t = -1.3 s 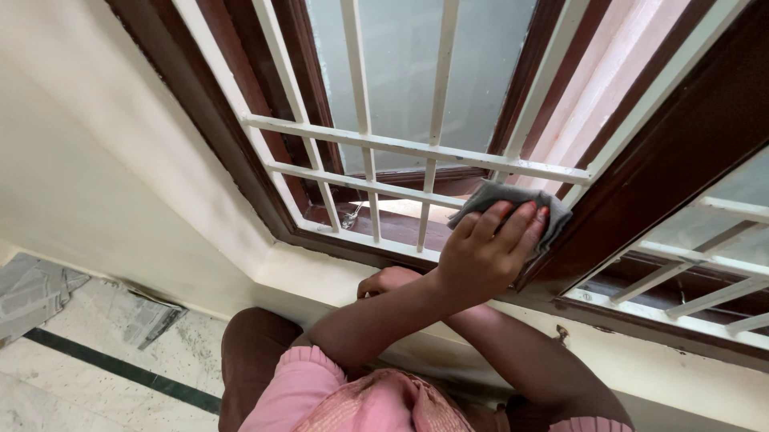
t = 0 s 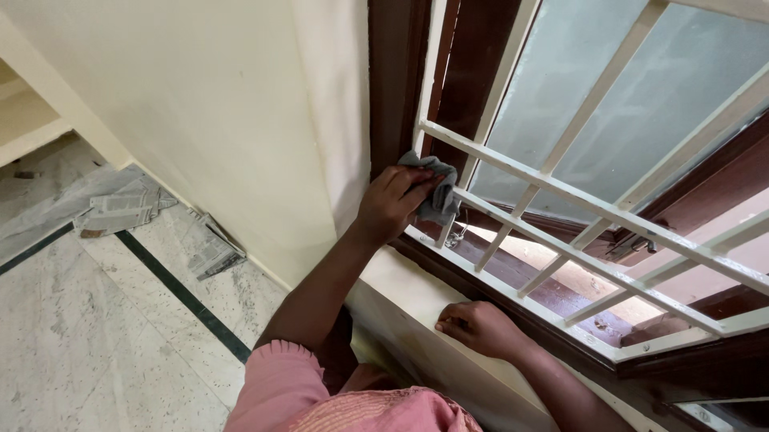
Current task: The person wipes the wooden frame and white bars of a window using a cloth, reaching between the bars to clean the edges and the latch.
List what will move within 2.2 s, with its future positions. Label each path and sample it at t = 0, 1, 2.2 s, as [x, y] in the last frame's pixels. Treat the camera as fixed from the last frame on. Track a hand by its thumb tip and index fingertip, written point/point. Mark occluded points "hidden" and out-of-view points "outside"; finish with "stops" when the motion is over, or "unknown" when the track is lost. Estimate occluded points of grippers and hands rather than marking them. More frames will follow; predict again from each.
grey cloth: [433, 186] [544, 182] outside
left hand: [429, 197]/[434, 179] [545, 193]/[561, 177] outside

